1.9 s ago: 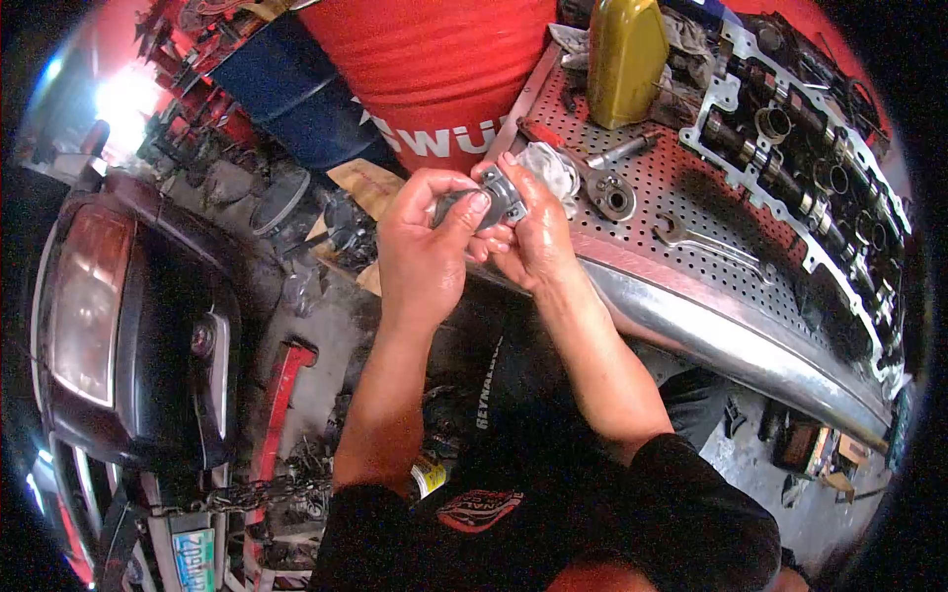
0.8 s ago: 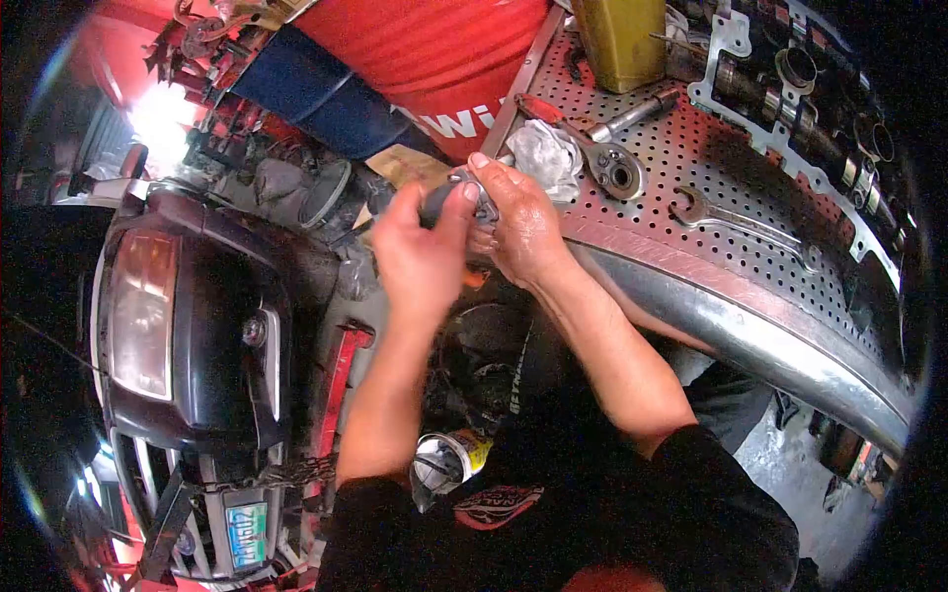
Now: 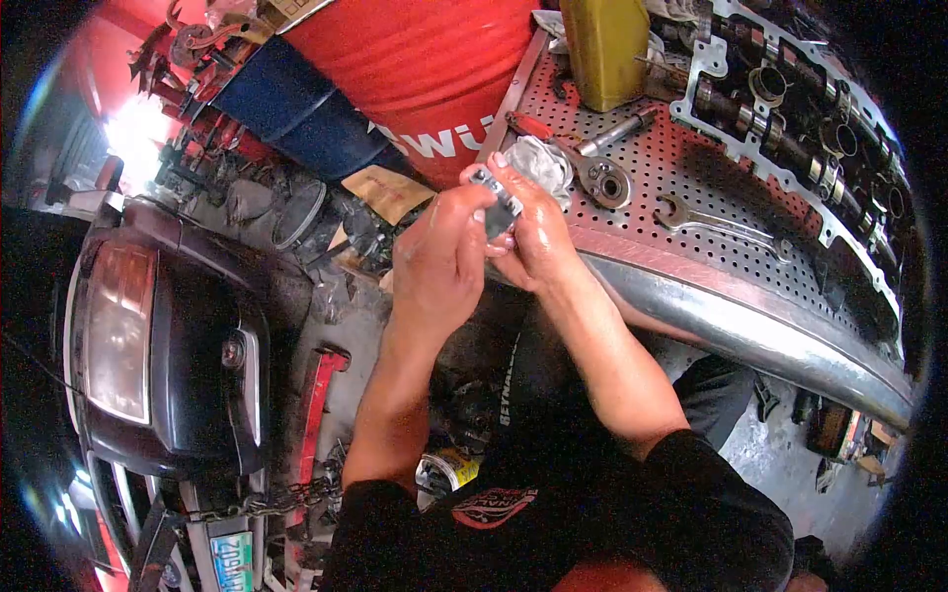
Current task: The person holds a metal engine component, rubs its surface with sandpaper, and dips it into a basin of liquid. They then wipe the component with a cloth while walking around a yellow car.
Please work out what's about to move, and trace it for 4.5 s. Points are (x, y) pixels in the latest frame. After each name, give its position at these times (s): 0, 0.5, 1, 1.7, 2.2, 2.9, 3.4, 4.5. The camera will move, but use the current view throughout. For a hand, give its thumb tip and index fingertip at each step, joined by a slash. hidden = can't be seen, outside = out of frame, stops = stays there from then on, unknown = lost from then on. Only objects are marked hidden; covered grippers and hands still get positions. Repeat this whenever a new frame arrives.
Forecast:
small metal camshaft bearing cap: (499, 194) (498, 209) (493, 219) (510, 213) (529, 207) (528, 198) (546, 207) (526, 196)
piece of grey sandpaper: (495, 219) (456, 200) (477, 220) (496, 217) (513, 207) (516, 208) (526, 200) (518, 209)
left hand: (480, 224)/(481, 200) (475, 239)/(485, 196) (489, 251)/(499, 219) (513, 249)/(518, 214) (526, 240)/(537, 213) (518, 240)/(533, 204) (538, 234)/(547, 207) (519, 231)/(532, 205)
right hand: (505, 155)/(470, 182) (505, 150)/(463, 187) (517, 160)/(461, 209) (533, 149)/(483, 203) (554, 141)/(493, 180) (556, 148)/(509, 187) (562, 148)/(518, 190) (557, 146)/(507, 191)

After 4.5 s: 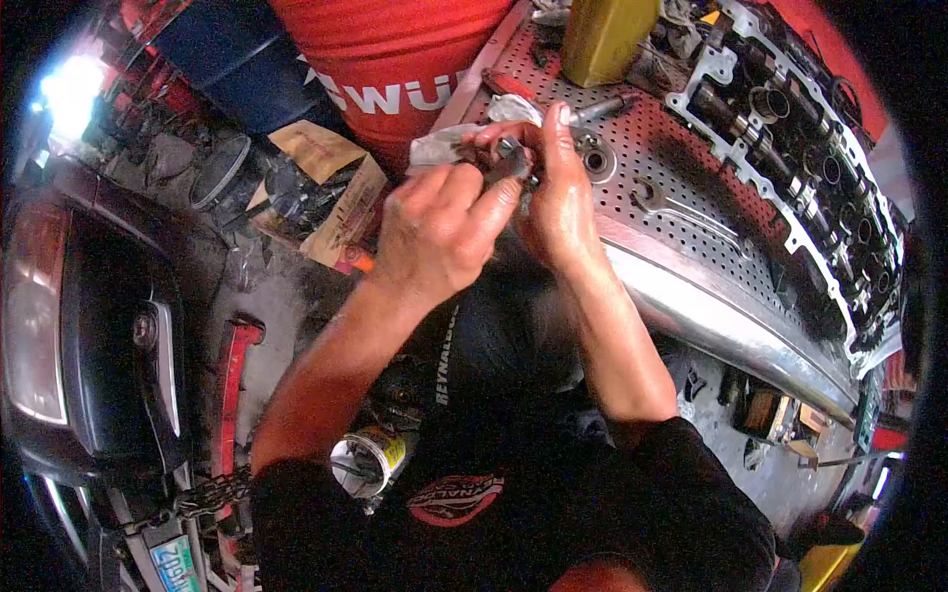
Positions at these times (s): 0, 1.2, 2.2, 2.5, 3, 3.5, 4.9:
small metal camshaft bearing cap: (514, 155) (516, 159) (537, 186) (533, 181) (545, 165) (530, 182) (558, 193)
piece of grey sandpaper: (507, 167) (507, 166) (519, 172) (509, 169) (456, 186) (512, 198) (535, 180)
left hand: (502, 192)/(524, 165) (507, 198)/(526, 168) (526, 215)/(547, 191) (516, 203)/(532, 174) (477, 217)/(471, 175) (515, 219)/(542, 184) (542, 218)/(557, 190)
right hand: (564, 107)/(490, 146) (577, 106)/(488, 146) (596, 117)/(501, 149) (584, 112)/(492, 150) (601, 115)/(509, 152) (602, 129)/(495, 171) (608, 134)/(541, 118)

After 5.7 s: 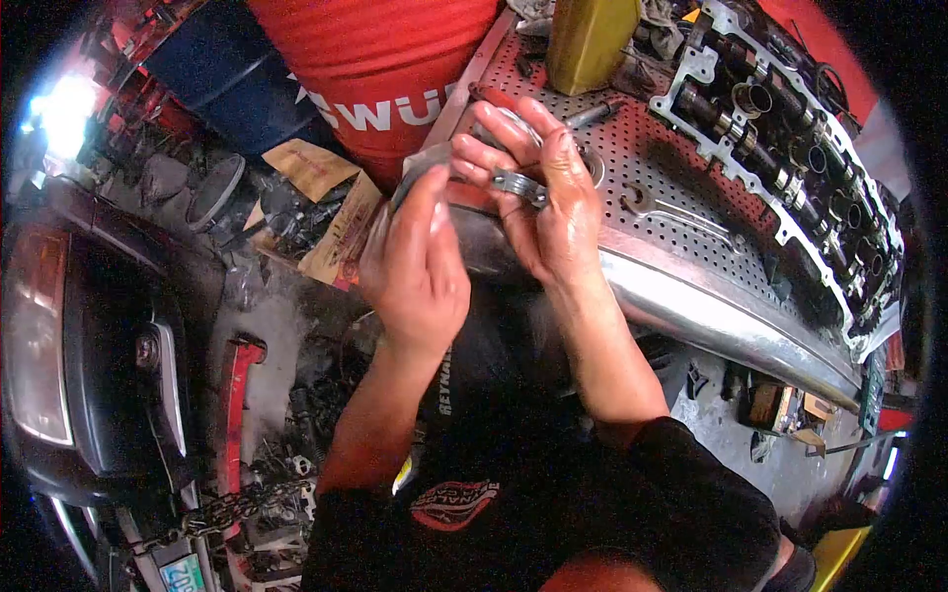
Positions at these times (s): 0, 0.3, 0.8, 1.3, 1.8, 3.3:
small metal camshaft bearing cap: (518, 186) (522, 183) (522, 189) (530, 167) (531, 176) (545, 178)
piece of grey sandpaper: (419, 173) (479, 157) (505, 138) (509, 171) (497, 180) (530, 165)
left hand: (461, 210)/(462, 176) (536, 214)/(502, 165) (527, 225)/(519, 159) (501, 206)/(532, 161) (501, 221)/(529, 185) (531, 211)/(557, 179)
right hand: (576, 130)/(521, 102) (581, 140)/(529, 104) (549, 154)/(501, 157) (547, 124)/(506, 141) (540, 129)/(502, 149) (566, 119)/(511, 150)

